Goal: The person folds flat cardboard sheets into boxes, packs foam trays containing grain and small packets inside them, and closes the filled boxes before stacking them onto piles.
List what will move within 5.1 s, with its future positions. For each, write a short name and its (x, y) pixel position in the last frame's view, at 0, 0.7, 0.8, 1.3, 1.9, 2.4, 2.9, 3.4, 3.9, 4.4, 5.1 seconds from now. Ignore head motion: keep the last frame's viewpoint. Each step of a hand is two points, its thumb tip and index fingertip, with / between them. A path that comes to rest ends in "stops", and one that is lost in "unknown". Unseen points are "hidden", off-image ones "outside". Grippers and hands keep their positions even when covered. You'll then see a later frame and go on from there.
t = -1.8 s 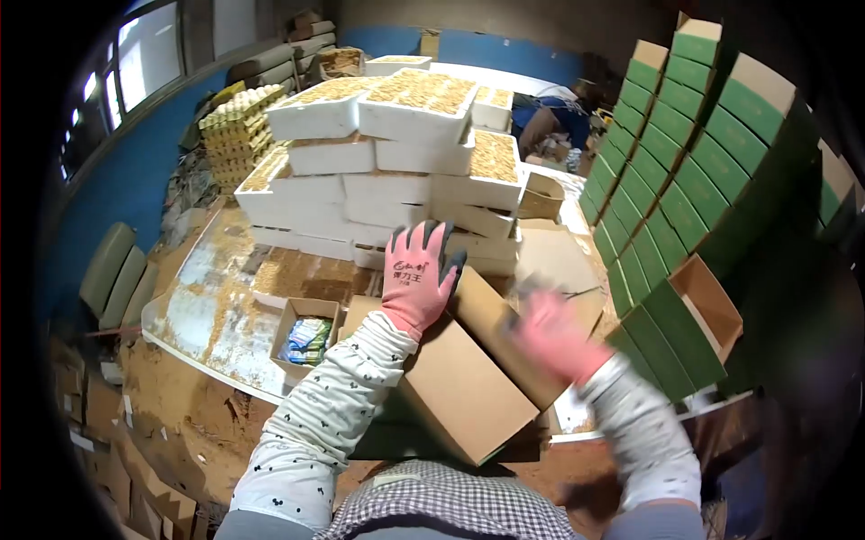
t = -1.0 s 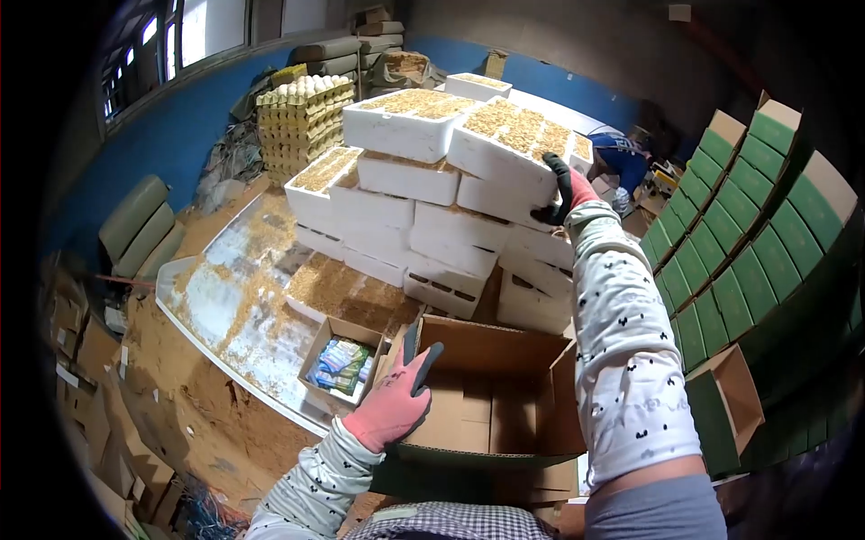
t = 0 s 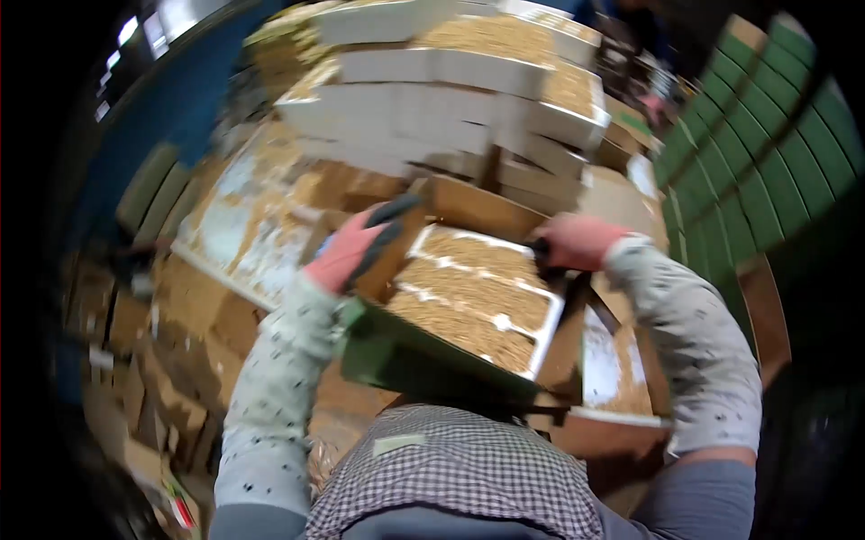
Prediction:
green and brown cardboard box: (459, 308) (482, 294) (482, 294) (482, 294) (482, 294) (469, 281) (689, 358) (765, 312) stops
green and brown cardboard box: hidden hidden hidden hidden hidden hidden (424, 266) (424, 266) (473, 317) (490, 262) (502, 283)
brown cardboard liner sheet: (615, 209) (646, 264) (673, 238) (591, 128) (479, 283) (473, 292) (677, 358) (772, 298) hidden hidden hidden
small printed packet: hidden (334, 171) (386, 185) (460, 262) hidden hidden hidden hidden hidden hidden hidden
left hand: (393, 224)/(402, 199) (326, 210)/(314, 188) (358, 215)/(356, 180) (527, 122)/(530, 116) (442, 326)/(469, 313) (422, 292)/(424, 218) (643, 312)/(644, 250) (708, 302)/(707, 269) (530, 282)/(535, 236) (477, 244)/(501, 180) (500, 242)/(501, 221)
right hand: (542, 269)/(532, 249) (668, 279)/(672, 285) (698, 249)/(702, 251) (658, 216)/(654, 207) (521, 333)/(523, 280) (535, 309)/(543, 304) (714, 426)/(730, 403) (778, 385)/(786, 379) (789, 403)/(801, 395) (563, 251)/(586, 210) (537, 320)/(519, 274)

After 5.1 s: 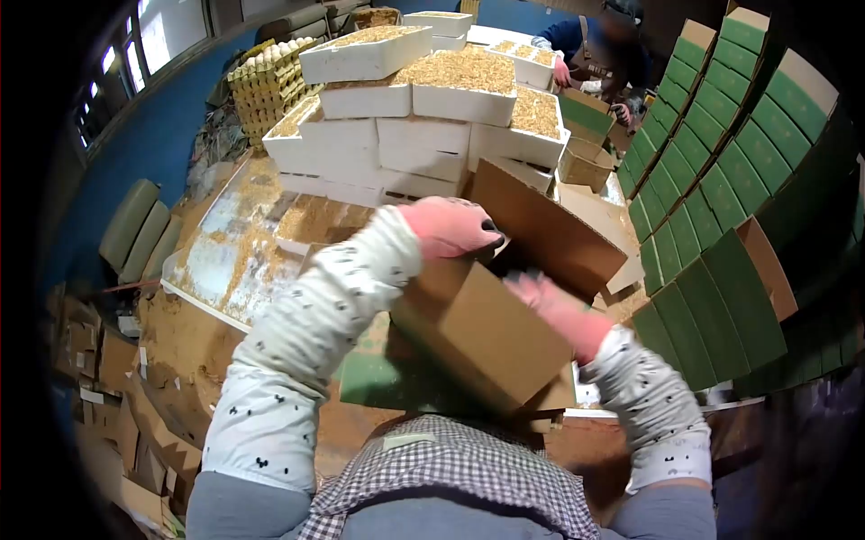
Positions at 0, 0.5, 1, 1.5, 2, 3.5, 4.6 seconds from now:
green and brown cardboard box: (487, 297) (487, 300) (470, 293) (471, 304) (454, 335) (475, 291) (769, 263)
white foam tray of grain: (462, 84) (462, 84) (462, 84) (507, 126) (491, 277) hidden hidden
brown cardboard liner sheet: hidden hidden hidden hidden hidden (475, 291) (772, 251)
left hand: (482, 254)/(481, 236) (388, 233)/(389, 213) (384, 282)/(379, 237) (399, 250)/(408, 219) (393, 241)/(405, 220) (376, 273)/(381, 207) (706, 254)/(711, 244)
right hand: (523, 322)/(502, 281) (588, 269)/(583, 273) (512, 81)/(513, 100) (568, 133)/(550, 136) (565, 234)/(548, 232) (566, 311)/(572, 297) (795, 332)/(798, 324)

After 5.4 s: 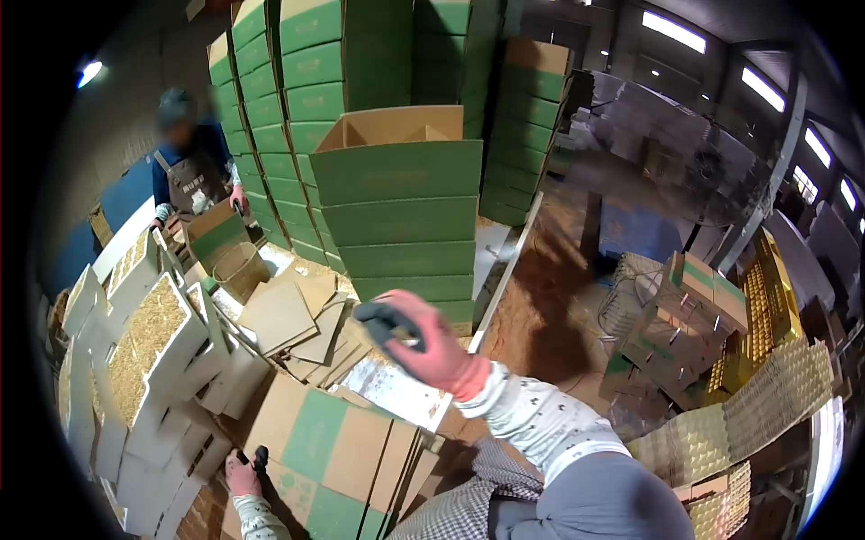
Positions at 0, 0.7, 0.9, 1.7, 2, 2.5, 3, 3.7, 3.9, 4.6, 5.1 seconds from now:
green and brown cardboard box: (324, 459) (290, 490) (316, 479) (225, 473) (248, 491) (265, 471) (328, 461) (295, 487) stops
white foam tray of grain: (155, 324) (155, 324) (155, 324) (155, 324) (155, 324) (157, 325) (208, 429) (298, 488) stops
brown cardboard liner sheet: hidden hidden hidden hidden hidden hidden hidden (285, 338) (297, 330) (280, 309) (364, 294)
left hand: (255, 457)/(236, 451) outside/(225, 533) (215, 519)/(202, 504) outside (247, 535)/(213, 514) (242, 527)/(215, 504) (237, 536)/(226, 514) outside/(227, 525) outside/(224, 521) outside (191, 503)/(173, 491)
right hand: (378, 341)/(364, 299) (219, 435)/(195, 403) (337, 498)/(294, 492) (259, 397)/(260, 386) (213, 423)/(211, 418) (174, 307)/(195, 295) (246, 363)/(240, 369) (248, 403)/(241, 394) (277, 335)/(283, 316) (317, 328)/(305, 298) (420, 348)/(424, 283)

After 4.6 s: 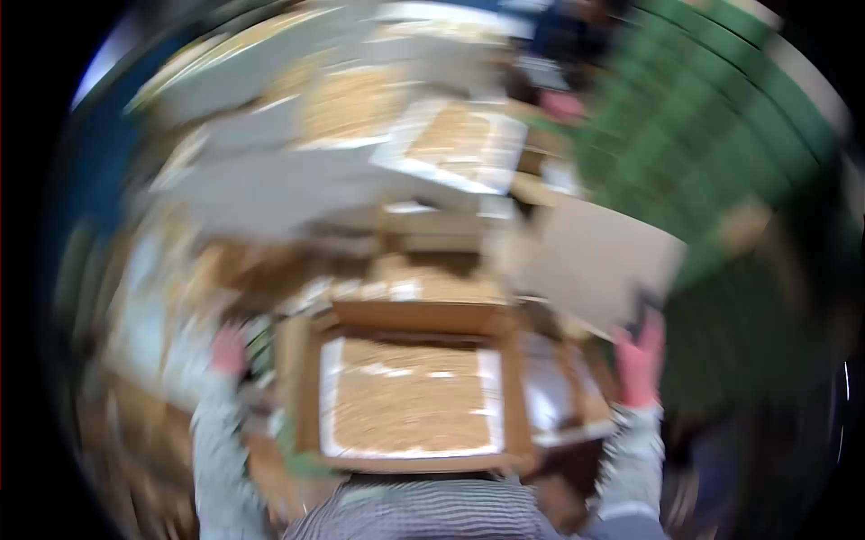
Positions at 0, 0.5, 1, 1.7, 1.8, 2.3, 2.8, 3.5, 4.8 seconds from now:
green and brown cardboard box: (406, 385) (406, 385) (406, 385) (418, 412) (495, 428) (830, 253) (832, 333) stops
green and brown cardboard box: hidden hidden (308, 348) (308, 348) (308, 348) hidden hidden (442, 373) (421, 351)
brown cardboard liner sheet: (595, 263) (707, 397) (420, 417) (417, 437) (495, 458) (833, 248) hidden hidden hidden
left hand: (247, 347)/(245, 322) (291, 286)/(287, 258) (367, 440)/(383, 402) (370, 435)/(355, 368) (423, 430)/(422, 365) (684, 232)/(688, 207) (618, 269)/(617, 258) (443, 385)/(464, 338) (309, 287)/(306, 260)
right hand: (616, 330)/(636, 299) (685, 474)/(726, 437) (483, 442)/(491, 405) (485, 471)/(523, 411) (549, 485)/(601, 426) (832, 359)/(831, 338) (828, 337)/(824, 334) (519, 409)/(560, 355) (563, 383)/(570, 359)

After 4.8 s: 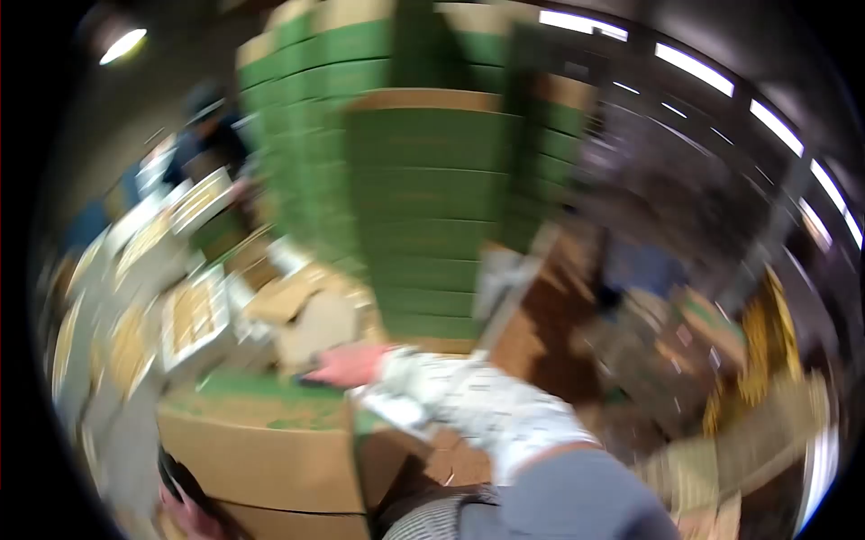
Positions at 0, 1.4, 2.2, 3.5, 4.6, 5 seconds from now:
green and brown cardboard box: (277, 452) (278, 469) (278, 469) (278, 469) (278, 469) (270, 479)
white foam tray of grain: (74, 358) (222, 411) (227, 453) (228, 462) hidden hidden
brown cardboard liner sheet: hidden hidden hidden (201, 398) (272, 475) (280, 481)
left hand: (189, 468)/(177, 457) (197, 481)/(202, 459) (240, 517)/(202, 486) (207, 464)/(141, 430) (269, 510)/(255, 487) (285, 522)/(243, 510)
right hand: (297, 387)/(306, 371) (296, 367)/(285, 363) (264, 396)/(247, 385) (246, 364)/(232, 352) (282, 437)/(253, 424) (296, 413)/(295, 408)

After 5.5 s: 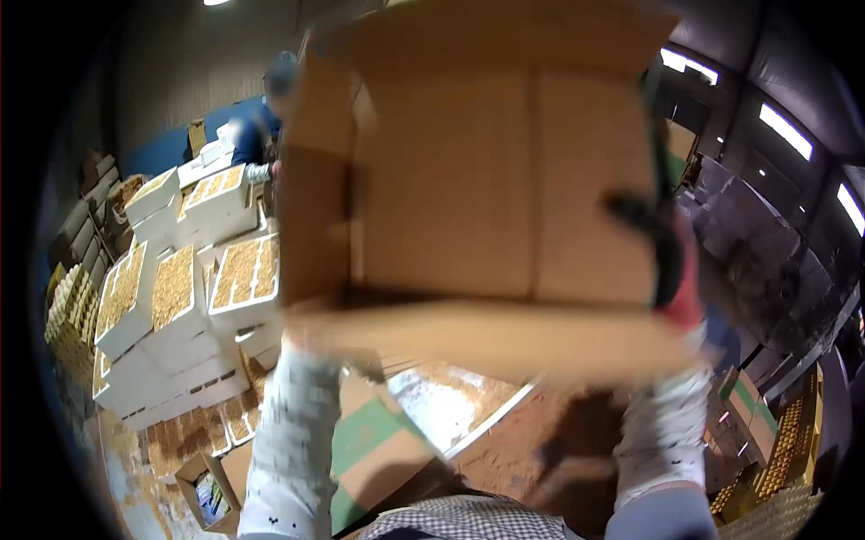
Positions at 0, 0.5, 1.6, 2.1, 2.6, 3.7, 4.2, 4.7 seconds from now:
green and brown cardboard box: (480, 189) (552, 94) (346, 203) (346, 203) hidden hidden hidden hidden
green and brown cardboard box: (372, 452) (372, 452) (282, 442) (278, 458) (319, 459) (290, 461) (306, 490) (287, 458)
white foam tray of grain: (247, 279) (247, 279) (247, 279) (247, 279) (247, 279) (247, 301) (279, 428) (297, 469)
left hand: (327, 241)/(339, 223) (422, 173)/(412, 151) (266, 449)/(236, 412) (210, 460)/(181, 429) (238, 405)/(214, 385) (218, 467)/(210, 432) (208, 447)/(210, 429) (209, 499)/(194, 484)
right hand: (626, 219)/(625, 171) (616, 118)/(617, 129) (296, 429)/(287, 376) (283, 442)/(244, 395) (308, 406)/(289, 376) (292, 299)/(292, 300) (328, 353)/(315, 357) (305, 403)/(289, 389)

